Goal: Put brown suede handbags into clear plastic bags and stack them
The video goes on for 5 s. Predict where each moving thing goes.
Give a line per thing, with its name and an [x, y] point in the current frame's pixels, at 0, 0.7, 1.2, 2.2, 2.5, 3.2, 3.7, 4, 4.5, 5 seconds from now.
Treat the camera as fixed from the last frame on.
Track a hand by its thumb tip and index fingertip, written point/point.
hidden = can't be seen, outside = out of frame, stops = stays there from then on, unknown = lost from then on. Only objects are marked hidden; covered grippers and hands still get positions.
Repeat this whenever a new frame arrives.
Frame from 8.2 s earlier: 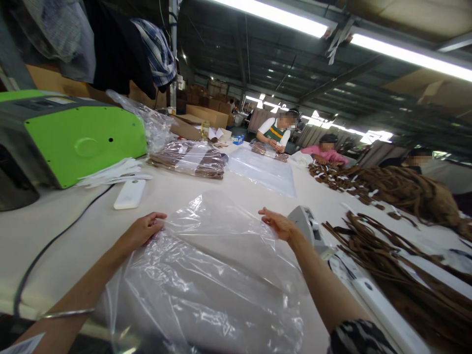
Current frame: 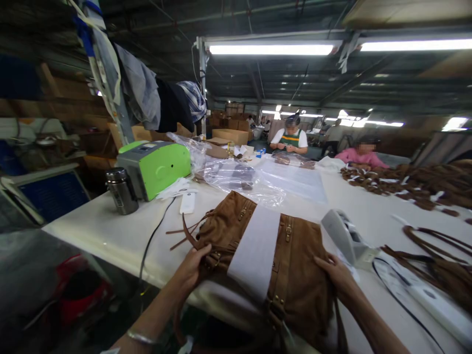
brown suede handbag with white paper band: [258, 256] [264, 250] [269, 236] [260, 228] [262, 220] [261, 215] [259, 213] [260, 231] [259, 244] [258, 247]
left hand: [216, 246]/[217, 244] [216, 241]/[217, 238] [228, 244]/[226, 237] [249, 212]/[245, 218] [244, 197]/[252, 209] [251, 198]/[247, 201] [244, 216]/[245, 220] [237, 219]/[237, 218] [227, 209]/[227, 214] [237, 212]/[237, 218]
right hand: [313, 258]/[317, 253] [236, 214]/[224, 211] [243, 216]/[243, 218] [250, 206]/[248, 196] [255, 200]/[254, 194] [250, 199]/[249, 196] [254, 200]/[253, 200] [244, 203]/[248, 206] [241, 196]/[243, 206] [243, 195]/[242, 205]

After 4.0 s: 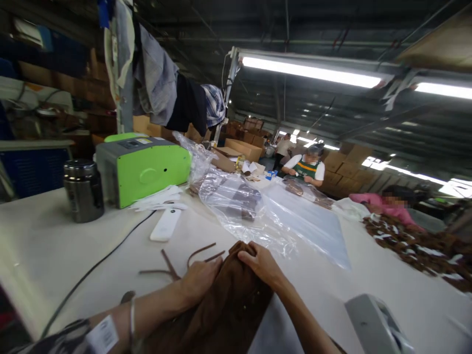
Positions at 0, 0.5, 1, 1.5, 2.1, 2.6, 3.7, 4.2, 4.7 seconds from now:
brown suede handbag with white paper band: [254, 315] [247, 341] [245, 352] outside [251, 342] outside [259, 342] [265, 306] [261, 316]
left hand: [223, 277]/[224, 272] [213, 255]/[211, 261] [226, 269]/[224, 274] [194, 281]/[197, 276] [245, 258]/[243, 239] [242, 251]/[240, 239] [265, 292]/[261, 271] [264, 275]/[250, 279] [253, 257]/[251, 262]
right hand: [240, 254]/[244, 259] [237, 236]/[236, 249] [241, 235]/[236, 246] [238, 236]/[236, 247] [248, 241]/[242, 236] [317, 277]/[317, 260] [303, 319]/[301, 320] unknown

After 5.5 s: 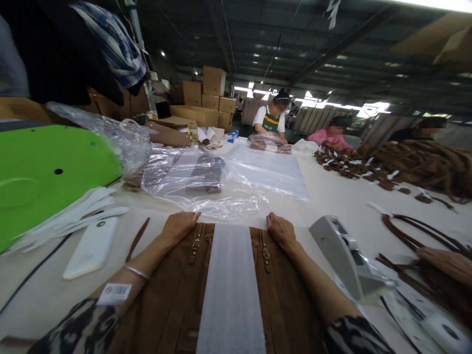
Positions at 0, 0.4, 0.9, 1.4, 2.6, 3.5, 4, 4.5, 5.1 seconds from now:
brown suede handbag with white paper band: [231, 290] [237, 280] [233, 282] [228, 271] [227, 266] [228, 258] [228, 258] [235, 258] [229, 242]
left hand: [199, 212]/[194, 221] [211, 200]/[204, 207] [210, 201]/[204, 206] [213, 194]/[214, 193] [295, 225]/[299, 231] [297, 212]/[296, 224] [296, 221]/[296, 231] [304, 221]/[304, 211] [302, 239]/[294, 232]
right hand: [270, 213]/[271, 218] [273, 205]/[272, 206] [270, 201]/[271, 188] [304, 212]/[297, 206] [312, 270]/[299, 265] [291, 257]/[289, 260] [300, 265]/[299, 264] [317, 230]/[299, 234] [310, 263]/[298, 253]

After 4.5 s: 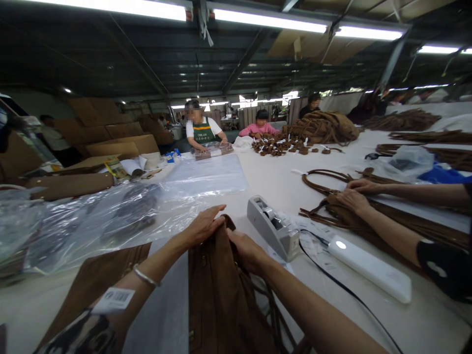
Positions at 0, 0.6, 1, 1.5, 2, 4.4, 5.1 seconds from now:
brown suede handbag with white paper band: [162, 300] [164, 281] [161, 306] [166, 304] [178, 293] [178, 309] [185, 285]
left hand: [223, 218]/[226, 208] [236, 234]/[230, 230] [237, 227]/[229, 228] [238, 222]/[229, 226] [244, 218]/[236, 218] outside [134, 271]/[119, 258]
right hand: [226, 224]/[219, 235] [225, 260]/[222, 254] [241, 292]/[240, 282] [252, 311]/[254, 276] [271, 294]/[275, 279] unknown

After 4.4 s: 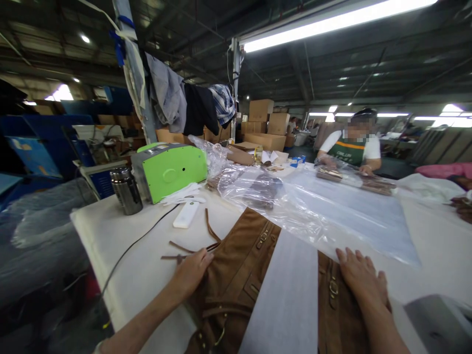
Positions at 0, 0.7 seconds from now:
brown suede handbag with white paper band: [284, 295] [287, 281]
left hand: [212, 257]/[210, 268] [259, 231]/[253, 215]

